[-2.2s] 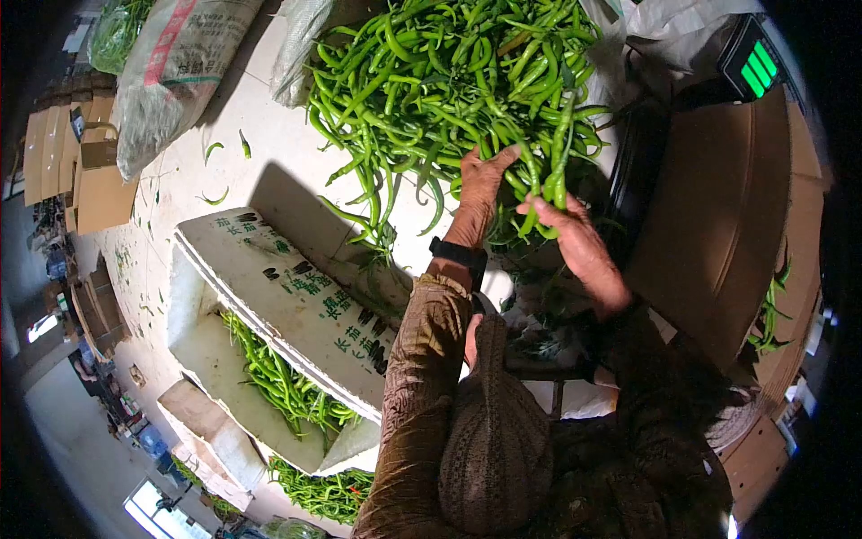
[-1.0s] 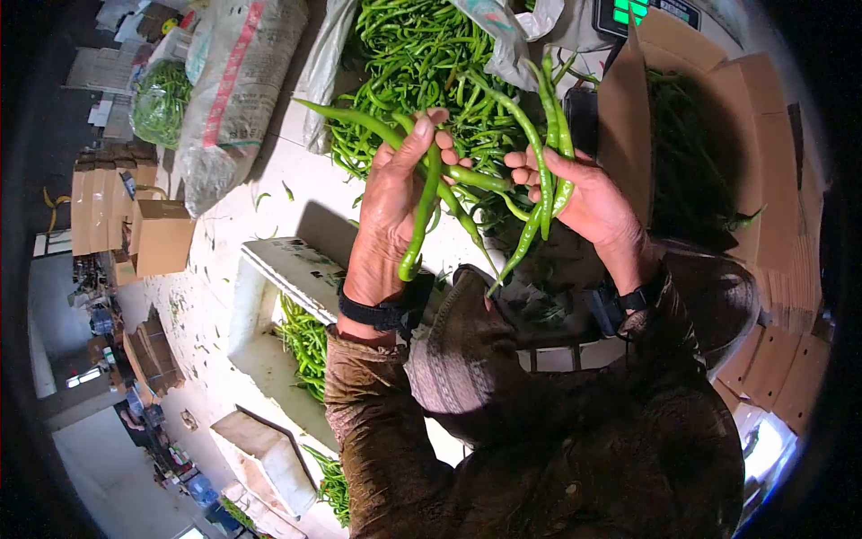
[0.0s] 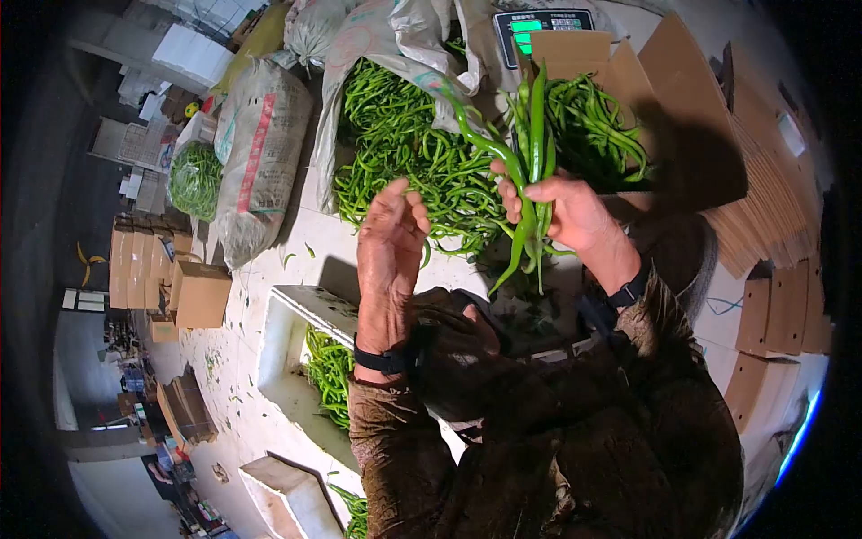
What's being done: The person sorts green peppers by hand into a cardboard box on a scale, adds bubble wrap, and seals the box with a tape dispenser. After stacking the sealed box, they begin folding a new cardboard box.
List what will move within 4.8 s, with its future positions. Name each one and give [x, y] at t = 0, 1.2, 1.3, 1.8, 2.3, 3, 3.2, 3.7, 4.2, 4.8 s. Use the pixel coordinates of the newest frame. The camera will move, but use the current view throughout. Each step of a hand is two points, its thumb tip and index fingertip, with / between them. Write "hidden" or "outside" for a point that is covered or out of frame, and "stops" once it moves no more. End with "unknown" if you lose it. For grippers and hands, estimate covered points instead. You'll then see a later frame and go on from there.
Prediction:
bunch of long green peppers: [531, 168] [597, 133] [610, 121] [581, 140] [581, 140] [581, 140] hidden hidden hidden hidden
left hand: [395, 197]/[403, 184] [541, 225]/[547, 206] [516, 223]/[522, 207] [387, 261]/[391, 255] [422, 309]/[428, 305] [422, 289]/[427, 284] [419, 279]/[425, 280] [447, 237]/[442, 239] [447, 226]/[450, 229] [448, 210]/[448, 216]
right hand: [533, 192]/[495, 170] [643, 144]/[586, 109] [639, 111]/[592, 81] [608, 135]/[607, 117] [637, 146]/[636, 134] [630, 144]/[629, 132] [622, 162]/[623, 148] [476, 216]/[475, 203] [471, 202]/[479, 184] [471, 223]/[478, 203]

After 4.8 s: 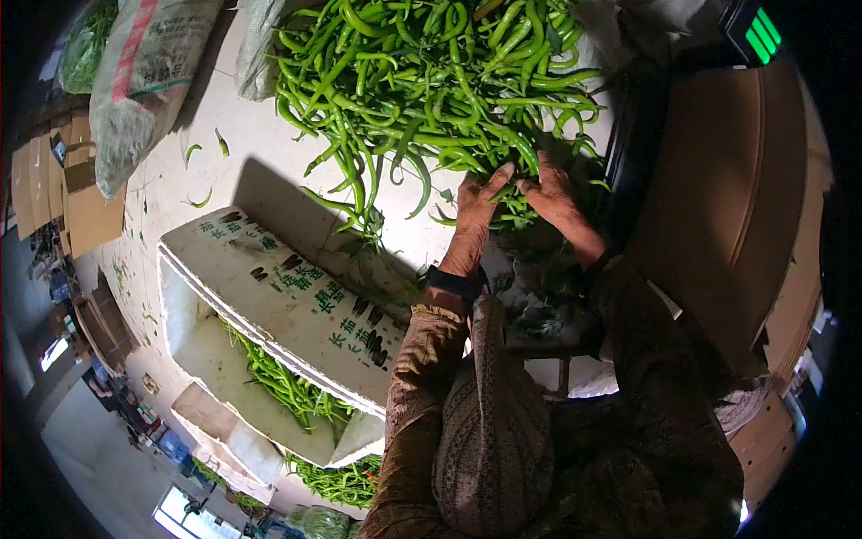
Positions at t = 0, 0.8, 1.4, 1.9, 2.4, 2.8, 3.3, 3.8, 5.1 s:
bunch of curly green peppers: [509, 182] [514, 278] hidden hidden outside outside outside outside [601, 532]
left hand: [512, 170]/[497, 165] [541, 304]/[529, 255] unknown
right hand: [522, 183]/[539, 150] [541, 378]/[536, 350] unknown

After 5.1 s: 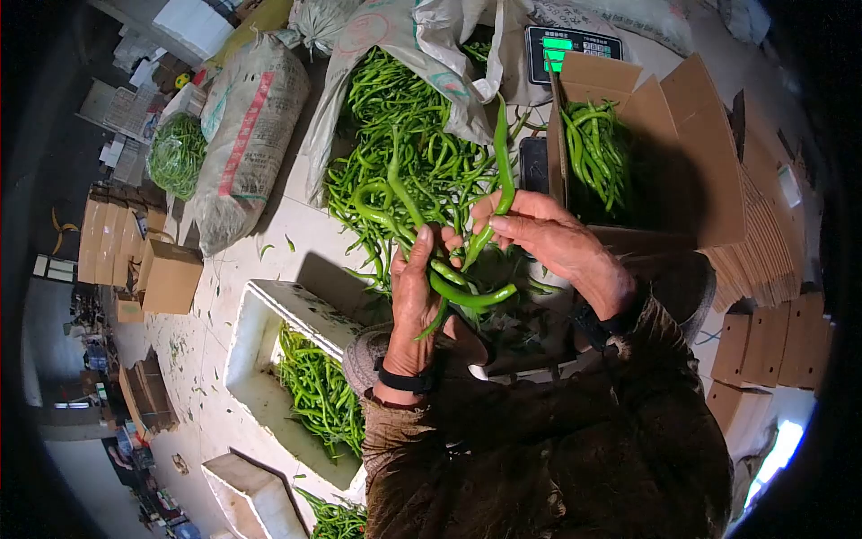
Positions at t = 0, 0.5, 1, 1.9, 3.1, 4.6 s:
bunch of curly green peppers: [424, 243] [418, 247] [424, 254] [464, 249] [468, 251] [475, 268]
wavy green pepper: [505, 189] [526, 204] [584, 171] hidden hidden hidden
left hand: [424, 231]/[435, 229] [406, 225]/[422, 218] [421, 232]/[427, 220] [490, 257]/[492, 251] [492, 251]/[488, 240] [486, 257]/[489, 247]
right hand: [497, 218]/[479, 212] [526, 215]/[508, 211] [592, 165]/[567, 160] [528, 212]/[508, 212] [553, 217]/[533, 214] [516, 249]/[505, 242]

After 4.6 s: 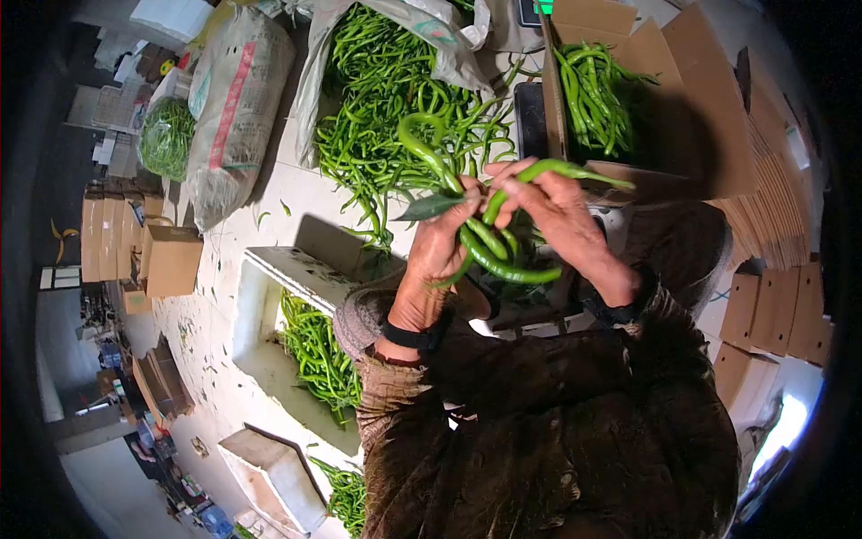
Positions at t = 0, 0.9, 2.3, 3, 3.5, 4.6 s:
bunch of curly green peppers: [465, 209] [439, 202] [491, 189] [602, 193] [691, 86] [614, 57]
left hand: [475, 196]/[479, 185] [442, 178]/[460, 173] [512, 236]/[507, 220] [479, 166]/[472, 178] [362, 177]/[359, 186] [337, 309]/[325, 310]
right hand: [508, 184]/[496, 178] [485, 232]/[478, 210] [550, 223]/[546, 199] [614, 209]/[600, 170] [711, 78]/[687, 67] [634, 195]/[633, 174]

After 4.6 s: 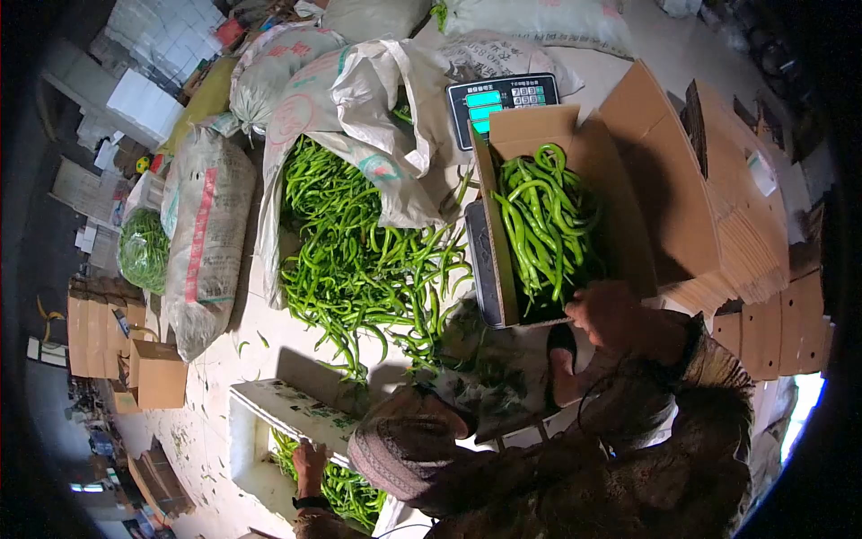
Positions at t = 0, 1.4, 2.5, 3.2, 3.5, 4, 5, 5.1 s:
handful of long green peppers: hidden hidden hidden hidden [409, 329] [426, 315] [324, 332] [296, 348]
left hand: [323, 446]/[312, 447] [429, 331]/[409, 307] [397, 360]/[384, 354] [411, 360]/[387, 349] [415, 343]/[391, 325] [440, 325]/[418, 317] [337, 333]/[326, 316] [301, 341]/[291, 319]
right hand: [582, 336]/[580, 315] [488, 359]/[491, 357] [458, 356]/[455, 350] [488, 389]/[486, 375] [519, 360]/[519, 343] [515, 368]/[509, 348] [425, 362]/[414, 358] [413, 361]/[397, 353]

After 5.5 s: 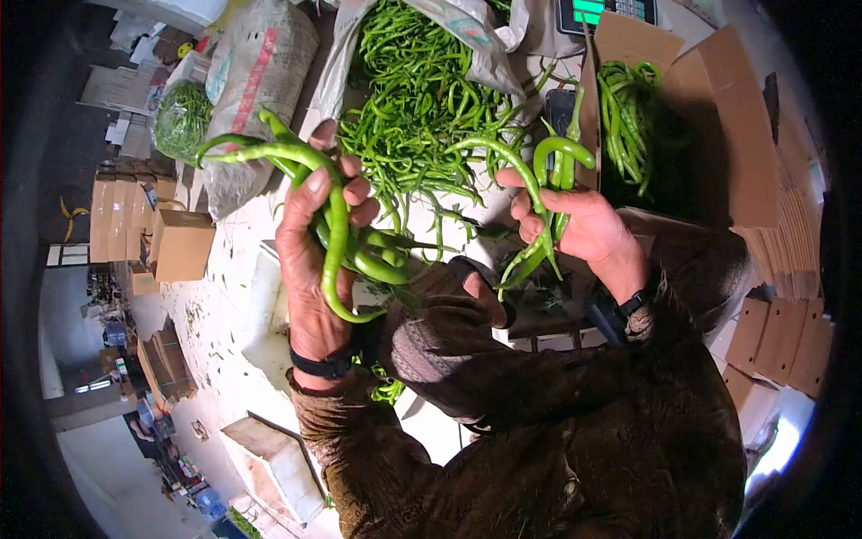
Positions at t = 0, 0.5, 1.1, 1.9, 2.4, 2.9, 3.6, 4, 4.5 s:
small bunch of curved green peppers: [547, 189] [611, 179] [682, 49] hidden hidden hidden hidden hidden hidden
handful of long green peppers: [326, 202] [467, 234] [480, 232] [480, 224] [474, 232] [494, 216] [487, 206] [488, 210] [570, 199]
left hand: [313, 179]/[331, 132] [470, 208]/[473, 172] [487, 214]/[476, 180] [495, 206]/[494, 189] [479, 207]/[477, 181] [489, 205]/[481, 182] [479, 203]/[468, 164] [488, 232]/[470, 163] [284, 270]/[268, 240]
right hand: [547, 193]/[500, 179] [601, 199]/[584, 155] [681, 69]/[685, 49] [506, 239]/[510, 235] [495, 209]/[490, 201] [510, 203]/[496, 182] [503, 256]/[499, 217] [503, 266]/[516, 217] [574, 201]/[555, 194]

